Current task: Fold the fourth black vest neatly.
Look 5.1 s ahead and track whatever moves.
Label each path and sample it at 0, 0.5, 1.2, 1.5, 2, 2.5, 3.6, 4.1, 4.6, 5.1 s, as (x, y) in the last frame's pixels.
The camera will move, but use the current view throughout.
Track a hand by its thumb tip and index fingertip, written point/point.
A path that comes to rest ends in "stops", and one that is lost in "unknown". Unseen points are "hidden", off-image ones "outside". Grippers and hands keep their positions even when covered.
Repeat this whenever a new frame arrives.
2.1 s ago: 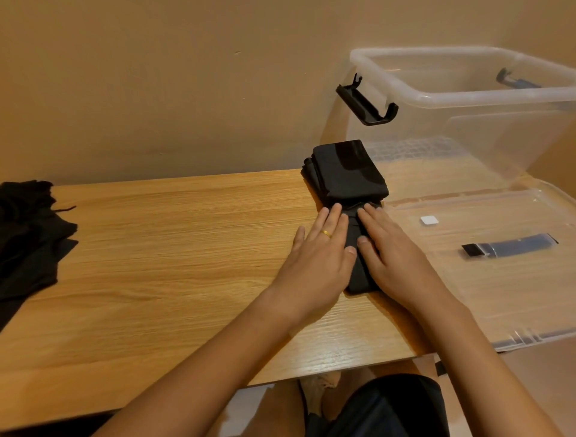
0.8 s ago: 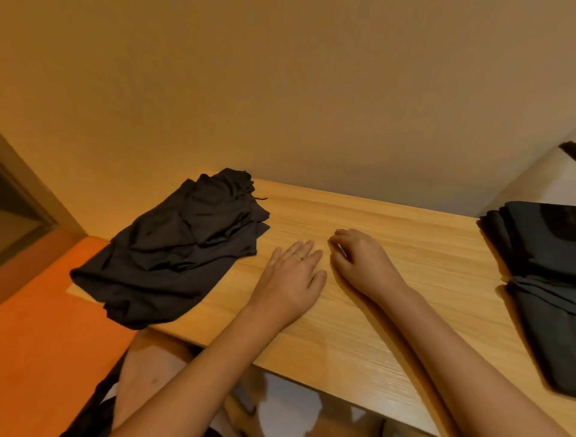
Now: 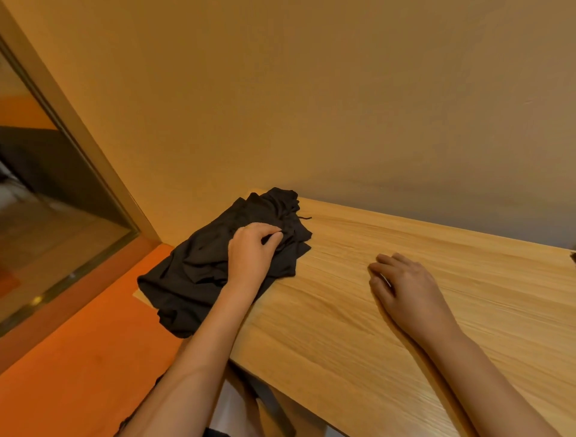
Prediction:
black sleeveless vest: (265, 216) (318, 220) (354, 259) (365, 277) (395, 335) (403, 328) (400, 345) (405, 342) (405, 334) (419, 236)
left hand: (279, 232)/(279, 228) (349, 240)/(356, 232) (349, 243)/(353, 235) (363, 266)/(359, 252) (353, 253)/(344, 234) (348, 247)/(336, 220) (361, 268)/(356, 247) (353, 257)/(348, 261) (351, 259)/(348, 238) (346, 156)/(341, 136)
right hand: (373, 277)/(368, 265) (376, 264)/(369, 246) (399, 250)/(393, 255) (406, 275)/(391, 280) (417, 270)/(422, 260) (456, 242)/(454, 239) (400, 280)/(403, 296) (414, 265)/(409, 265) (451, 245)/(454, 231) (500, 140)/(501, 119)

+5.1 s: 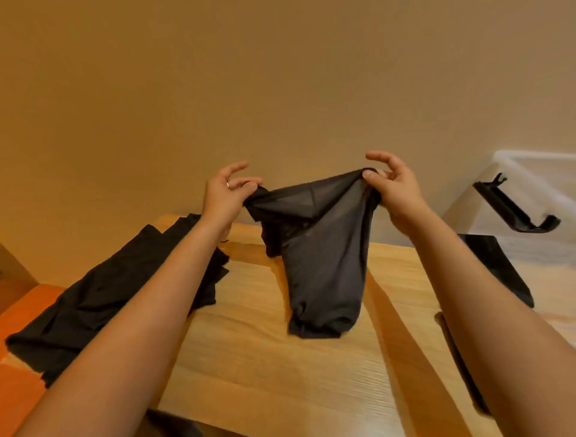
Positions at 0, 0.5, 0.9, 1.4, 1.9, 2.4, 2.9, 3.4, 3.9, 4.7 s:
black sleeveless vest: (322, 248) (302, 182) (310, 300) (304, 299) (306, 293) (312, 293) (307, 295) (301, 287) (301, 295) (315, 294)
left hand: (254, 185)/(248, 166) (227, 185)/(220, 160) (247, 317)/(250, 279) (233, 294)/(235, 278) (209, 303)/(211, 281) (203, 293)/(211, 283) (221, 312)/(231, 306) (240, 277)/(245, 274) (262, 300)/(258, 272) (297, 339)/(300, 330)
right hand: (365, 174)/(364, 158) (399, 183)/(396, 151) (375, 325)/(361, 311) (360, 295)/(361, 296) (405, 293)/(403, 285) (429, 301)/(432, 282) (372, 341)/(360, 309) (302, 322)/(306, 315) (322, 276)/(318, 287) (373, 241)/(367, 253)

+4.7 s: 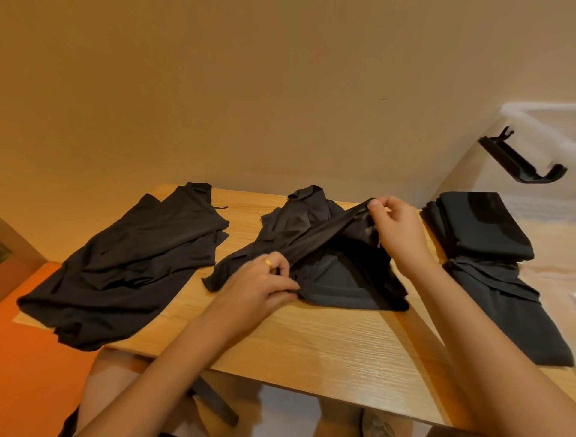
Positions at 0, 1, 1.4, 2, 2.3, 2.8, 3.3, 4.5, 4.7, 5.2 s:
black sleeveless vest: (315, 252) (319, 232) (304, 129) (342, 196) (329, 261) (329, 282) (327, 293) (324, 290) stops
left hand: (297, 294)/(300, 287) (206, 219)/(219, 204) (181, 55)/(210, 45) (170, 193)/(199, 170) (195, 303)/(222, 291) (205, 330)/(220, 317) (195, 349)/(215, 325) (249, 330)/(260, 291) (248, 335)/(258, 296) (289, 287)/(288, 258)
right hand: (373, 198)/(366, 212) (423, 201)/(409, 186) (435, 73)/(430, 49) (517, 190)/(527, 150) (468, 325)/(457, 302) (448, 357)/(449, 327) (461, 385)/(454, 383) (388, 343)/(389, 296) (392, 349)/(392, 300) (345, 289)/(348, 252)

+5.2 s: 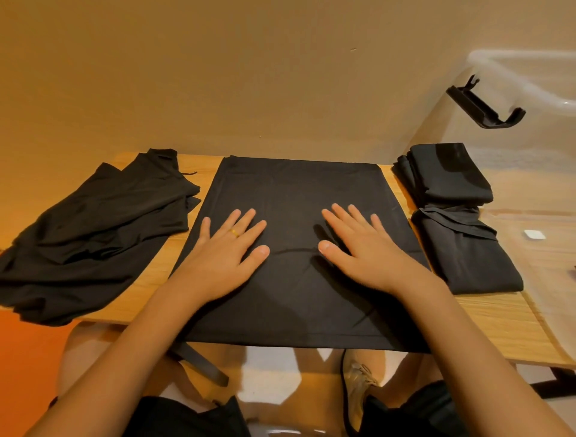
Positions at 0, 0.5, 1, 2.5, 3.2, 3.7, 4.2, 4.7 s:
black sleeveless vest: (299, 248) (303, 249) (305, 251) (305, 288) (305, 268) (299, 249) stops
left hand: (267, 245)/(265, 217) (198, 281)/(216, 256) (166, 327)/(186, 303) (155, 326)/(187, 291) (170, 240)/(167, 192) (199, 203)/(201, 175) (275, 242)/(274, 215) (247, 240)/(243, 210)
right hand: (322, 242)/(324, 208) (380, 284)/(362, 251) (421, 359)/(393, 309) (436, 325)/(433, 265) (410, 247)/(417, 197) (380, 201)/(381, 170) (301, 251)/(305, 219) (338, 245)/(342, 215)

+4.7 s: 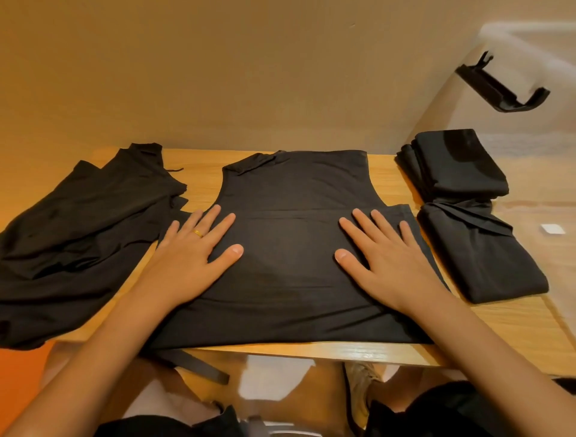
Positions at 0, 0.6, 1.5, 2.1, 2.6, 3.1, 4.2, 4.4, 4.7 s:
black sleeveless vest: (295, 250) (295, 250) (296, 247) (295, 241) (298, 248) (302, 264) (299, 255) stops
left hand: (239, 245)/(234, 210) (242, 277)/(249, 240) (258, 162)/(251, 159) (236, 138)/(236, 131) (261, 243)/(264, 217) (258, 284)/(261, 241) (255, 141)/(260, 144) (256, 141)/(257, 149) (262, 154)/(264, 153)
right hand: (339, 248)/(343, 213) (336, 285)/(332, 238) (352, 147)/(365, 154) (348, 149)/(355, 140) (336, 247)/(337, 208) (353, 285)/(350, 235) (368, 150)/(369, 156) (365, 145)/(365, 149) (365, 150)/(366, 144)

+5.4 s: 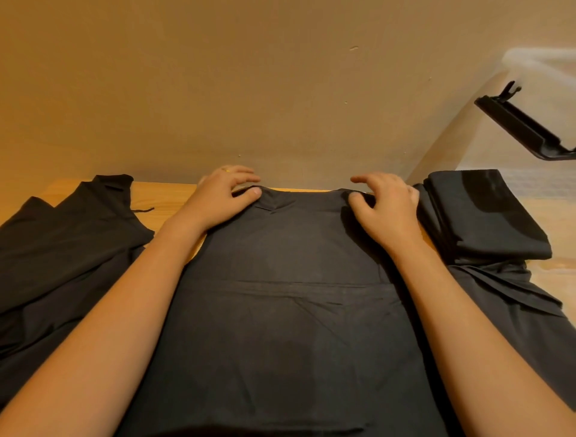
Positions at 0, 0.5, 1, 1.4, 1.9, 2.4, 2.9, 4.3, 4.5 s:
black sleeveless vest: (292, 311) (289, 311) (282, 328) (282, 328) (286, 337) (282, 347) (284, 346) (288, 279) (288, 277)
left hand: (259, 188)/(260, 182) (226, 177)/(229, 174) (210, 209)/(218, 202) (149, 284)/(156, 271) (136, 298)/(149, 262) (118, 291)/(132, 299) (122, 291)/(142, 272) (186, 201)/(201, 187) (206, 196)/(216, 180)
right hand: (355, 190)/(353, 176) (344, 201)/(350, 182) (358, 210)/(353, 200) (397, 300)/(397, 277) (412, 306)/(424, 302) (438, 298)/(447, 283) (436, 296)/(424, 290) (396, 203)/(387, 182) (374, 197)/(371, 170)

